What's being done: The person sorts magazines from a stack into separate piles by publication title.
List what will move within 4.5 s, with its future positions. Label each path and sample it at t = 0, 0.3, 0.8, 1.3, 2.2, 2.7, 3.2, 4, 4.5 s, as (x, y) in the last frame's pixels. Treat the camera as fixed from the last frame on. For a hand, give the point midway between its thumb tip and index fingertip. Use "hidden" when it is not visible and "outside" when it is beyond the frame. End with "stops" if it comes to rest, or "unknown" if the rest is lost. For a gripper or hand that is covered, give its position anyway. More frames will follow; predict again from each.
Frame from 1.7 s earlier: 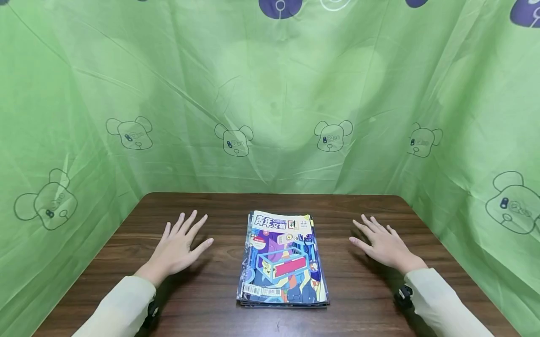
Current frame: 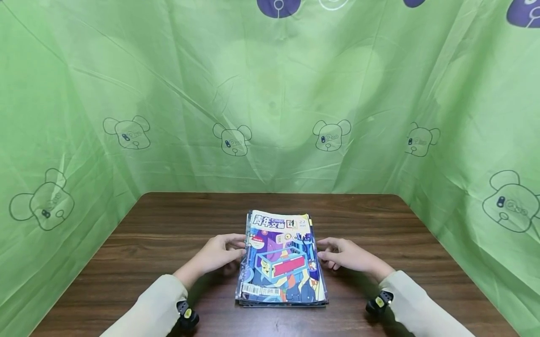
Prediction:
colorful illustrated magazine: (281, 256) (281, 255) (287, 254) (288, 255) (298, 254) (321, 252) (348, 245) (370, 245) (368, 246)
left hand: (244, 247) (247, 248) (252, 247) (252, 247) (264, 245) (286, 244) (315, 238) (339, 237) (338, 251)
right hand: (318, 250) (316, 251) (316, 254) (315, 251) (324, 248) (348, 245) (375, 239) (396, 242) (396, 246)

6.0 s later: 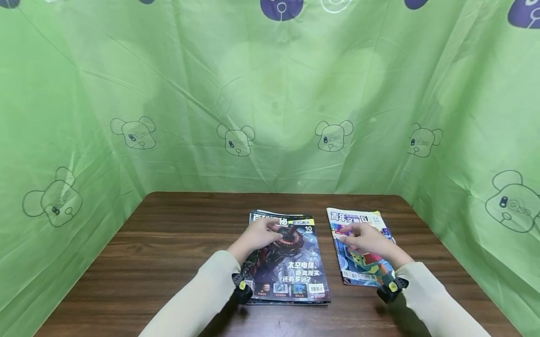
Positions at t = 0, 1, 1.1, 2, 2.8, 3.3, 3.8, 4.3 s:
dark sci-fi cover magazine: (284, 256) (284, 256) (284, 256) (283, 254) (278, 249) (260, 243) (226, 239) (199, 238)
left hand: (279, 230) (245, 245) (246, 246) (249, 247) (244, 239) (225, 233) (193, 228) (165, 228)
right hand: (340, 238) (316, 250) (315, 251) (315, 251) (310, 246) (294, 240) (262, 237) (235, 236)

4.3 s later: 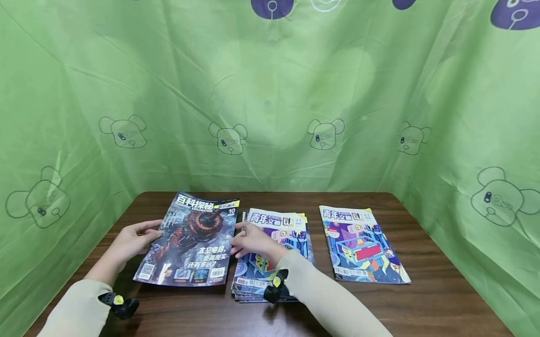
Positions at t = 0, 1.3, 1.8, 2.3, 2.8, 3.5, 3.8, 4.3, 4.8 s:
dark sci-fi cover magazine: (192, 238) (178, 244) stops
left hand: (157, 228) (141, 239) (142, 243) (142, 239) (169, 231) (216, 238) (229, 245) (238, 254) (239, 257)
right hand: (228, 235) (212, 239) (213, 241) (215, 239) (231, 235) (264, 240) (279, 243) (300, 247) (306, 247)

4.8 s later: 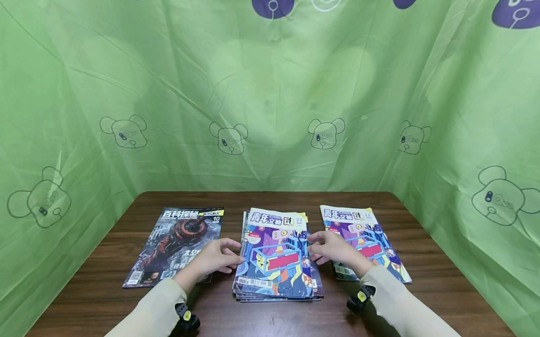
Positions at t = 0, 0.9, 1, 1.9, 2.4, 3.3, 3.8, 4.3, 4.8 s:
colorful illustrated magazine: (277, 252) (274, 252) (273, 252) (287, 250) (290, 248) (324, 238) (347, 235) (364, 240) (367, 243)
left hand: (240, 256) (240, 256) (240, 256) (254, 256) (256, 254) (292, 241) (318, 237) (334, 243) (336, 246)
right hand: (306, 247) (307, 248) (307, 248) (312, 245) (316, 244) (351, 233) (377, 232) (392, 236) (393, 238)

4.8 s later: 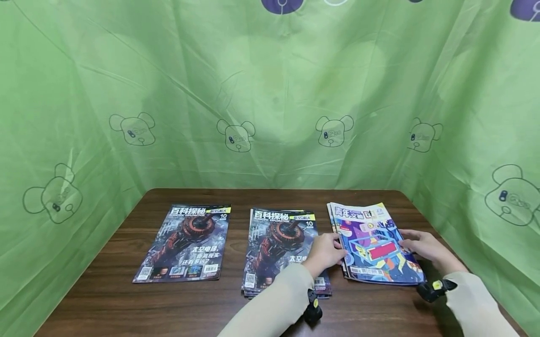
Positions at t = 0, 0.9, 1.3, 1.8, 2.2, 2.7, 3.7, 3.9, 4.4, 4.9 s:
left hand: (344, 245) (342, 247) (336, 248) (308, 240) (281, 236) (255, 236) (250, 249) stops
right hand: (402, 237) (400, 238) (393, 233) (368, 235) (344, 237) (326, 243) (315, 250) stops

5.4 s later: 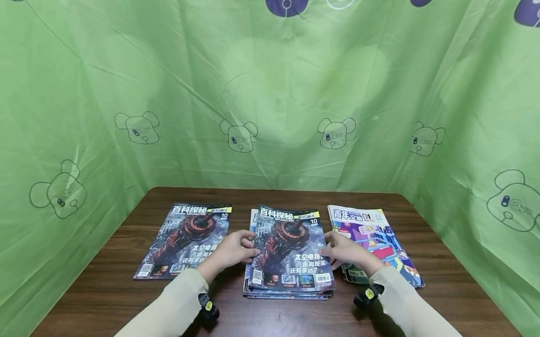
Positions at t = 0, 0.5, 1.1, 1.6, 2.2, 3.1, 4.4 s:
dark sci-fi cover magazine: (290, 246) (289, 241) (268, 235) (234, 232) (203, 233) (188, 241) (188, 243)
left hand: (256, 246) (253, 239) (232, 232) (197, 228) (164, 231) (148, 241) (153, 238)
right hand: (320, 247) (318, 240) (300, 234) (267, 231) (237, 233) (221, 240) (224, 239)

